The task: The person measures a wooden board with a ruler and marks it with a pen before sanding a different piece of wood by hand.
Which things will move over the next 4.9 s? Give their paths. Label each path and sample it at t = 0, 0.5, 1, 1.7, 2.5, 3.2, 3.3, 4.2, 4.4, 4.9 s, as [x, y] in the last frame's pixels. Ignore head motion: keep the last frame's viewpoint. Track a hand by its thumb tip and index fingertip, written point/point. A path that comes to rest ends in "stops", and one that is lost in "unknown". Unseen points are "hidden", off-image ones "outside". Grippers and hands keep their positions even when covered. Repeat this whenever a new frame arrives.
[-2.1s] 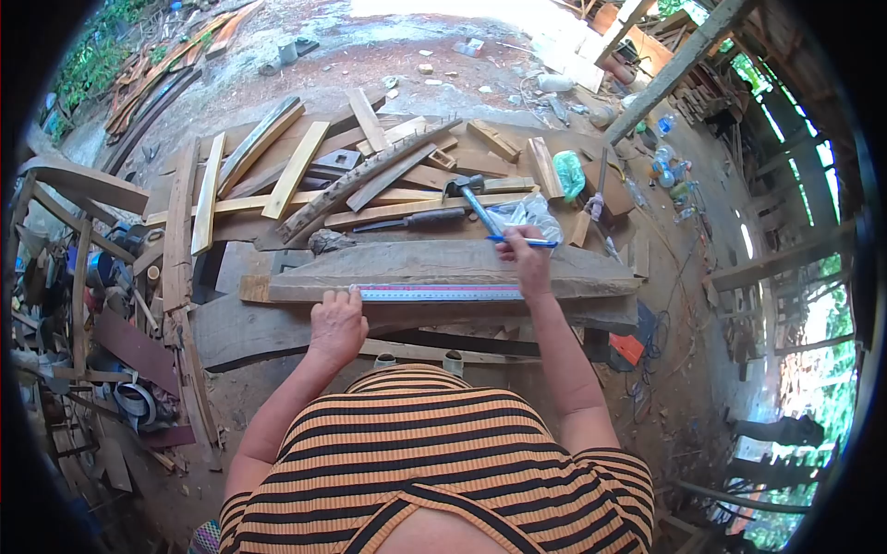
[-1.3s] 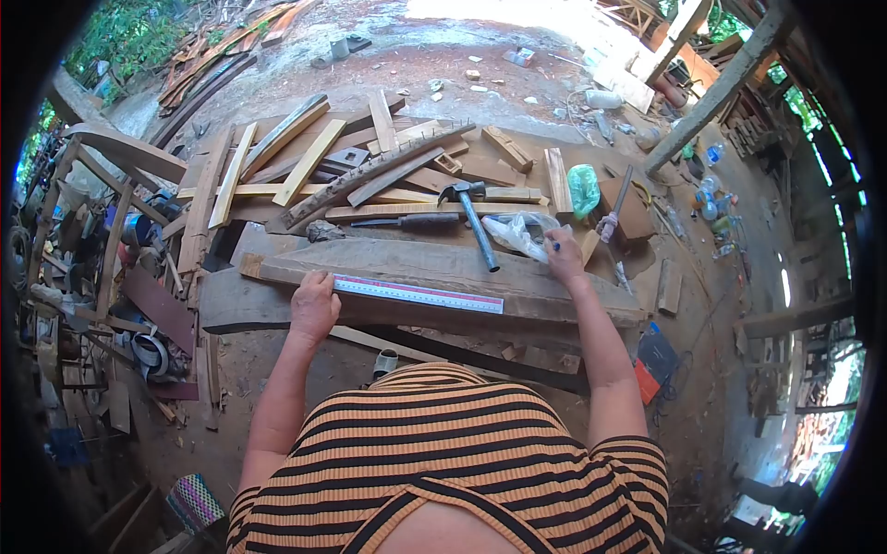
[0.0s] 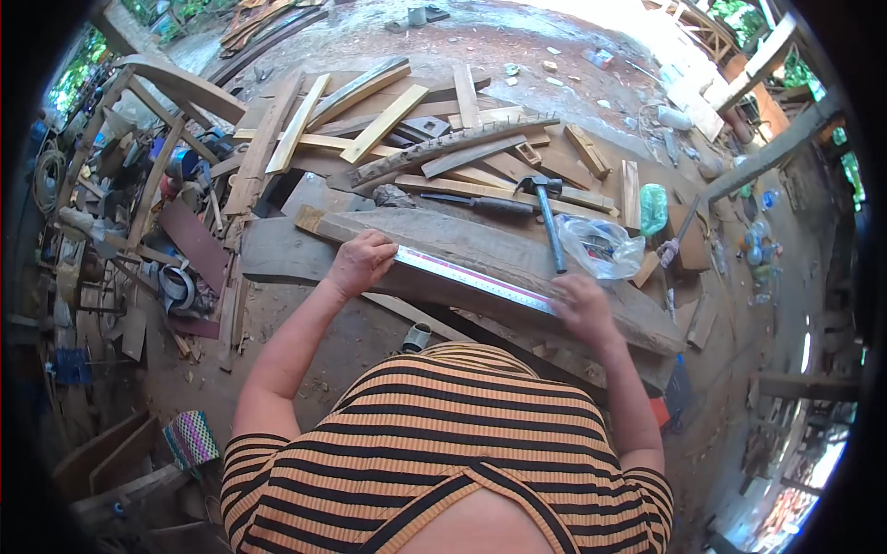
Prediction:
metal ruler: [477, 280] [480, 300] [593, 238] [626, 237] stops
long gray-brown wooden board: [492, 270] [492, 270] [492, 270] [476, 266] [488, 269] [407, 265] [389, 257] [325, 111] [330, 116] [334, 115]
left hand: [389, 261]/[396, 249] [403, 259]/[403, 260] [399, 246]/[405, 250] [450, 296]/[456, 257] [465, 297]/[469, 261] [343, 316]/[330, 289] [331, 309]/[319, 286] [317, 129]/[304, 115] [314, 138]/[305, 121] [319, 142]/[307, 119]
right hand: [553, 306]/[556, 282] [563, 330]/[564, 332] [634, 315]/[631, 317] [649, 277]/[661, 275] [606, 341]/[621, 312] [531, 258]/[567, 230] [514, 269]/[541, 237] [462, 288]/[484, 256] stops

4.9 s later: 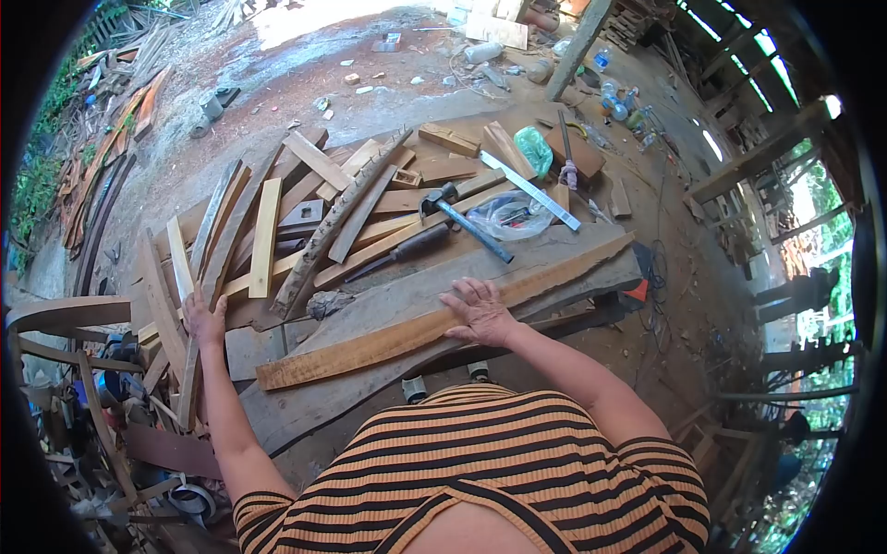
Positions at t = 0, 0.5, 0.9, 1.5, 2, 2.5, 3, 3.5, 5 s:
metal ruler: [532, 190] [532, 190] [526, 183] [509, 184] [527, 185] stops
long gray-brown wooden board: [218, 263] [204, 282] stops
claw hammer with blue handle: [468, 226] [468, 226] [468, 226] [468, 226] [468, 226] [468, 227] [459, 232] [435, 252] [442, 245]
clear plastic bag of small tools: [513, 215] [513, 215] [513, 215] [513, 215] [513, 215] [513, 215] [513, 215] [513, 215] [520, 196]
left hand: [223, 299]/[197, 284] [387, 354]/[349, 333] unknown
right hand: [449, 335]/[445, 297] [491, 299]/[484, 266] [553, 214]/[559, 193] [509, 217]/[516, 207] [550, 205]/[545, 196] [459, 227]/[450, 208] [452, 232]/[442, 203] [430, 251]/[416, 235] [497, 229]/[489, 215]

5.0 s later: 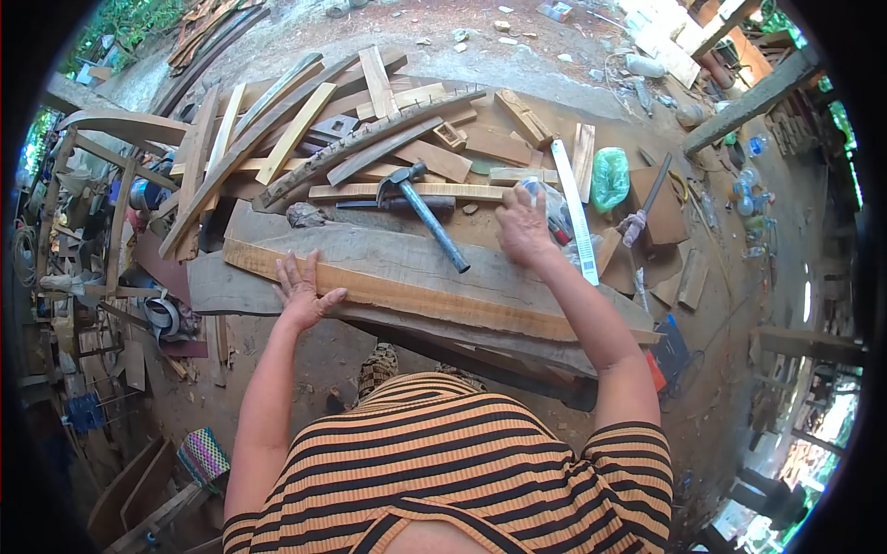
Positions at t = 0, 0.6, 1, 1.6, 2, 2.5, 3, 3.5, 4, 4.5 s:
dark square of sandpaper: hidden [506, 219] [568, 270] [552, 324] [444, 313] [518, 318] [570, 335] [604, 340] [592, 330] [549, 329]
right hand: [499, 236]/[502, 216] [525, 211]/[520, 211] [590, 286]/[594, 280] [533, 346]/[550, 314] [420, 329]/[437, 306] [498, 323]/[517, 309] [546, 337]/[560, 323] [592, 347]/[603, 332] [583, 347]/[588, 329] [549, 354]/[551, 332]

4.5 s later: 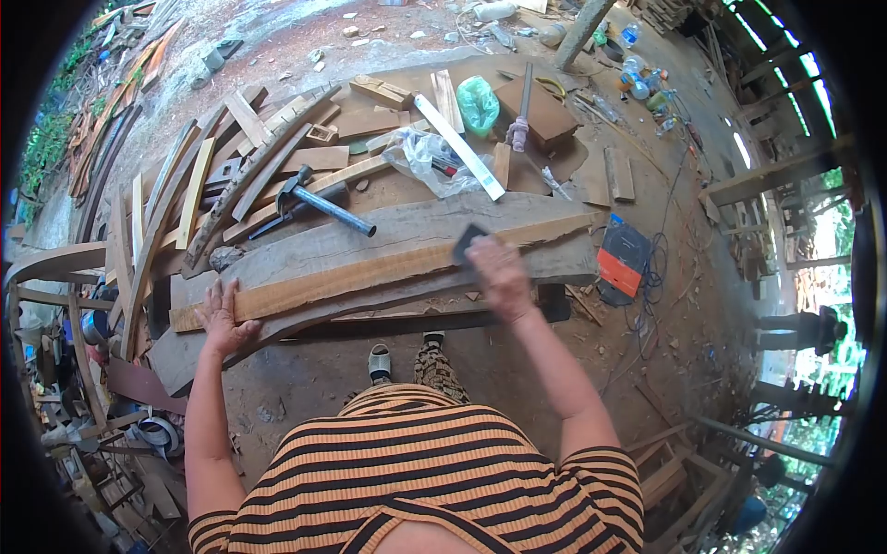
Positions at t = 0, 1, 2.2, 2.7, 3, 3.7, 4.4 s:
tapered golden-brown wooden plank: [385, 269] [343, 277] [317, 292] [332, 292] [329, 292] [311, 300] [325, 300]
dark square of sandpaper: [473, 247] [492, 237] [252, 315] [237, 338] [456, 266] [237, 331] [336, 295]
right hand: [485, 270]/[475, 249] [478, 254]/[486, 235] [267, 335]/[254, 317] [250, 358]/[231, 342] [432, 274]/[447, 254] [236, 354]/[224, 333] [331, 314]/[330, 290]

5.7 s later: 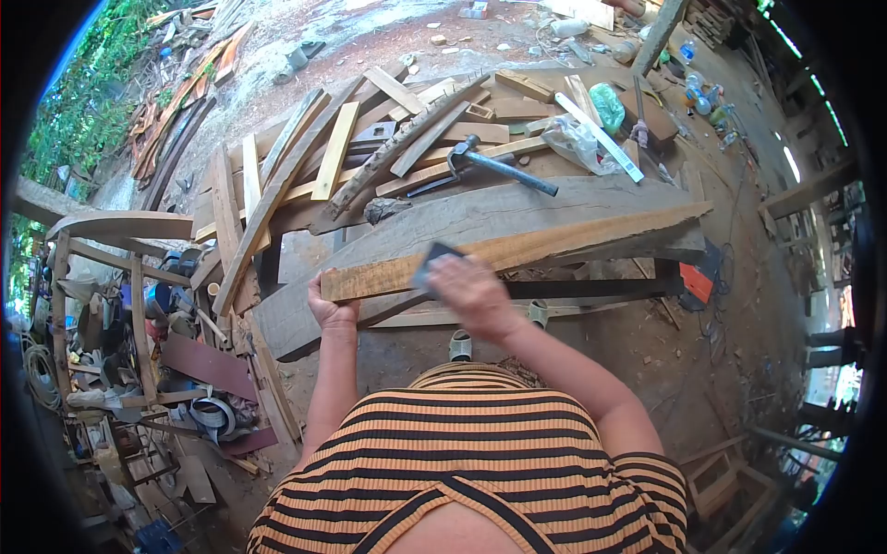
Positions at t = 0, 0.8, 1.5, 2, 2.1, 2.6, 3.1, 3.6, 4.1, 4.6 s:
tapered golden-brown wooden plank: [516, 249] [516, 249] [524, 247] [530, 247] [533, 246] [532, 250] [526, 257] [532, 256] [537, 259] [517, 254]
dark square of sandpaper: [438, 269] [617, 226] [659, 226] [640, 213] [682, 220] [661, 207] [623, 227] [645, 219] [709, 205] [580, 221]
left hand: [318, 273]/[324, 270] [317, 274]/[323, 272] [314, 271]/[320, 269] [306, 272]/[311, 269] [305, 271]/[309, 268] [291, 279]/[299, 274] [284, 284]/[294, 274] [278, 286]/[289, 276] [279, 294]/[293, 280] [298, 286]/[307, 274]
right hand: [449, 293]/[434, 274] [612, 239]/[611, 222] [649, 229]/[651, 217] [637, 231]/[635, 213] [675, 224]/[677, 213] [662, 224]/[657, 207] [629, 249]/[624, 228] [646, 241]/[643, 224] [704, 204]/[706, 199] [569, 244]/[574, 220]

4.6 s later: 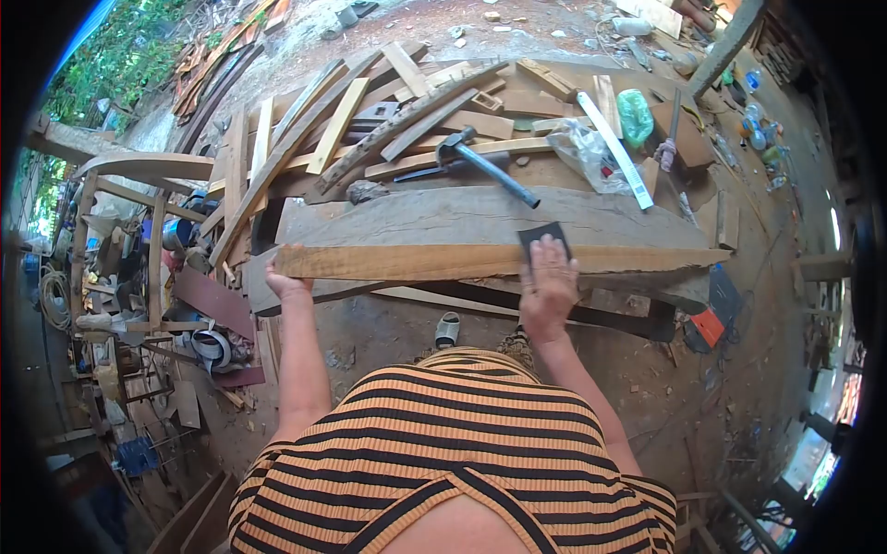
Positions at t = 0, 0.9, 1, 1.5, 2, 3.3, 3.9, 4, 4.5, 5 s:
tapered golden-brown wooden plank: [492, 259] [455, 262] [457, 261] [448, 257] [455, 260] [450, 261] [471, 258] [472, 258] [484, 257] [495, 251]
dark square of sandpaper: [545, 245] [529, 252] [597, 259] [462, 247] [343, 274] [553, 257] [521, 261] [613, 264] [484, 260] [459, 270]
right hand: [525, 268]/[537, 243] [520, 269]/[523, 249] [575, 257]/[584, 245] [463, 270]/[456, 247] [334, 296]/[325, 277] [541, 269]/[545, 249] [519, 283]/[515, 265] [599, 273]/[609, 256] [482, 285]/[481, 266] [458, 292]/[460, 270]

